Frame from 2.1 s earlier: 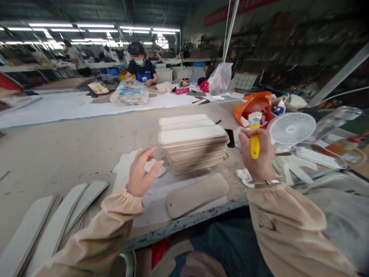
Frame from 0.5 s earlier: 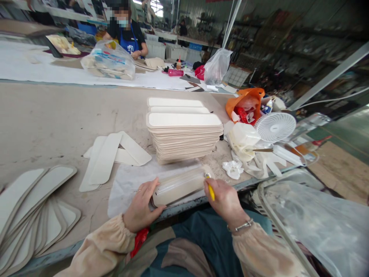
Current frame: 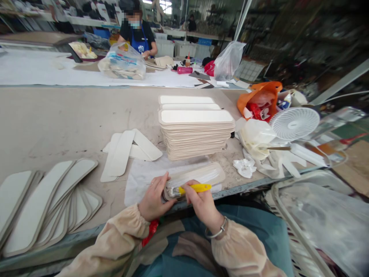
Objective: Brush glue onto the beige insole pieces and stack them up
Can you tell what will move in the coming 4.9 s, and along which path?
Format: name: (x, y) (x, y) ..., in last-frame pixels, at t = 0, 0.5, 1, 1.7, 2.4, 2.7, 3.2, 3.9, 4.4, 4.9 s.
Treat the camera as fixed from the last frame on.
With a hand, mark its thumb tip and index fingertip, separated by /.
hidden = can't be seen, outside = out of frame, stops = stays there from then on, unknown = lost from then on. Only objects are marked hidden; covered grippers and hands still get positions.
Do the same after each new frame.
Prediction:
yellow-handled glue brush: (188, 189) (208, 186) (198, 187) (198, 177) (242, 165) (232, 181) (214, 186) (217, 198) (212, 200) (224, 192)
left hand: (175, 198)/(169, 172) (176, 200)/(170, 172) (175, 200)/(169, 172) (175, 200)/(169, 172) (174, 197)/(170, 171) (174, 197)/(170, 172) (174, 198)/(171, 174) (174, 199)/(172, 177) (173, 198)/(172, 176) (173, 209)/(165, 174)
right hand: (186, 186)/(184, 192) (205, 181)/(203, 185) (196, 182)/(195, 187) (194, 173)/(194, 180) (237, 162)/(235, 170) (228, 179)/(226, 179) (213, 181)/(210, 187) (212, 195)/(208, 191) (209, 197)/(205, 193) (221, 196)/(218, 187)

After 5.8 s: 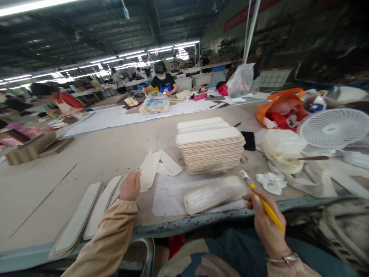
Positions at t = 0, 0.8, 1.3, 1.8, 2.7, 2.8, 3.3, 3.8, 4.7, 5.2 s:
yellow-handled glue brush: (263, 202) (260, 190) (250, 185) (245, 183) (240, 181) (240, 181) (243, 181) (251, 182) (254, 185) (265, 187)
white insert strip: (149, 171) (216, 194) (212, 193) (210, 193) (207, 195) (208, 194) (207, 195) (209, 193) (208, 193) (212, 194)
left hand: (139, 176)/(141, 177) (196, 193)/(196, 197) (183, 194)/(184, 197) (188, 205)/(185, 195) (189, 204)/(184, 202) (188, 203)/(184, 202) (188, 201)/(185, 199) stops
right hand: (254, 198)/(252, 191) (245, 186)/(257, 186) (238, 182)/(247, 182) (233, 181)/(242, 180) (229, 181)/(237, 179) (229, 181)/(237, 179) (233, 183)/(238, 178) (238, 186)/(244, 178) (240, 186)/(248, 182) (246, 185)/(259, 183)

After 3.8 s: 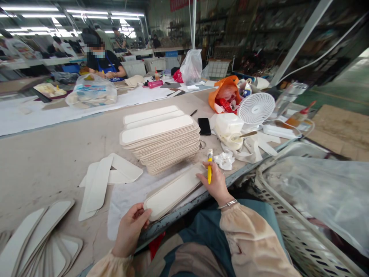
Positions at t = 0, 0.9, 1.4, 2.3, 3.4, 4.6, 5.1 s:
yellow-handled glue brush: (210, 167) (212, 170) (220, 170) (227, 172) (212, 171) (216, 170) (218, 169)
white insert strip: (174, 191) (173, 192) (177, 191) hidden (173, 188) (175, 195) (180, 195)
left hand: (153, 209)/(150, 208) (151, 210)/(150, 206) (152, 212)/(152, 206) (144, 218)/(143, 217) (149, 201)/(147, 201) (152, 212)/(154, 201) (160, 212)/(164, 208)
right hand: (200, 174)/(205, 164) (201, 175)/(208, 168) (206, 173)/(216, 167) (213, 178)/(225, 167) (199, 176)/(210, 167) (202, 173)/(213, 168) (205, 173)/(215, 167)

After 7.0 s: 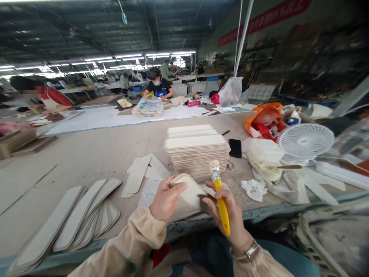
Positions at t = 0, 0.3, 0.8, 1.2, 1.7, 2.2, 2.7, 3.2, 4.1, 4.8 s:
yellow-handled glue brush: (220, 199) (238, 188) (259, 194) (261, 198) (251, 199) (268, 196) (257, 193) (267, 194) (227, 133) (284, 175)
beige insole piece: (191, 194) (214, 198) (233, 206) (237, 212) (212, 192) (208, 185) (198, 185) (203, 188) (191, 141) (195, 140)
white insert strip: (191, 192) (214, 197) (235, 205) (239, 211) (214, 192) (209, 185) (199, 186) (203, 188) (190, 140) (195, 139)
left hand: (187, 184)/(186, 179) (213, 178)/(204, 168) (229, 183)/(222, 174) (232, 186)/(227, 178) (189, 165)/(188, 157) (174, 175)/(175, 171) (167, 188)/(167, 182) (167, 191)/(171, 193) (166, 138)/(164, 133) (169, 194)/(163, 175)
right hand: (206, 200)/(214, 199) (220, 185)/(232, 184) (242, 189)/(252, 188) (245, 194)/(255, 193) (234, 208)/(244, 196) (250, 191)/(261, 190) (239, 193)/(252, 190) (249, 186)/(261, 189) (218, 133)/(225, 132) (268, 170)/(273, 168)

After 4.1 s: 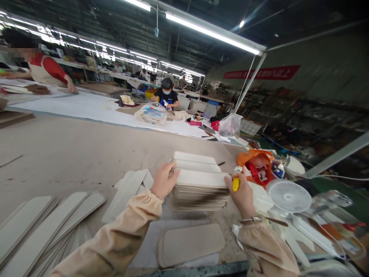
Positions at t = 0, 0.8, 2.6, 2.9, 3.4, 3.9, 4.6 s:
yellow-handled glue brush: (236, 180) (286, 245) (297, 233) (307, 248) (217, 245) (191, 242) (193, 240)
beige insole piece: (202, 179) (209, 182) stops
white insert strip: (202, 178) (209, 182) stops
left hand: (179, 171)/(177, 164) (170, 238)/(165, 210) (169, 259)/(174, 232) (169, 258)/(174, 232) (171, 264)/(172, 227) stops
right hand: (228, 177)/(234, 178) (273, 235)/(274, 231) (287, 225)/(284, 229) (305, 239)/(300, 242) (220, 241)/(214, 242) (190, 239)/(186, 243) (194, 235)/(190, 238)

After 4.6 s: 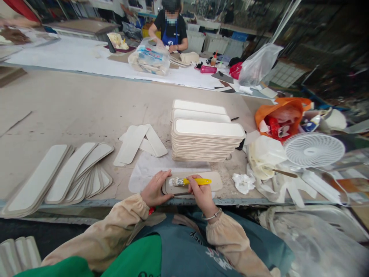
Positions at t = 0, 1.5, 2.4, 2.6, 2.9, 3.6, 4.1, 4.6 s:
yellow-handled glue brush: (190, 182) (217, 188) (232, 188) (229, 189) (238, 195) (261, 211) (269, 218) (252, 218)
white insert strip: (133, 144) (133, 144) (133, 144) (133, 144) (133, 144) (133, 139) (125, 142) (205, 216)
left hand: (172, 195)/(171, 171) (172, 194)/(172, 173) (171, 195)/(173, 174) (171, 197)/(173, 175) (173, 204)/(172, 177) (135, 153)/(132, 155) (114, 156)/(117, 155) (177, 209)/(176, 216)
right hand: (191, 178)/(188, 181) (213, 184)/(212, 186) (229, 184)/(227, 188) (225, 185)/(223, 190) unknown

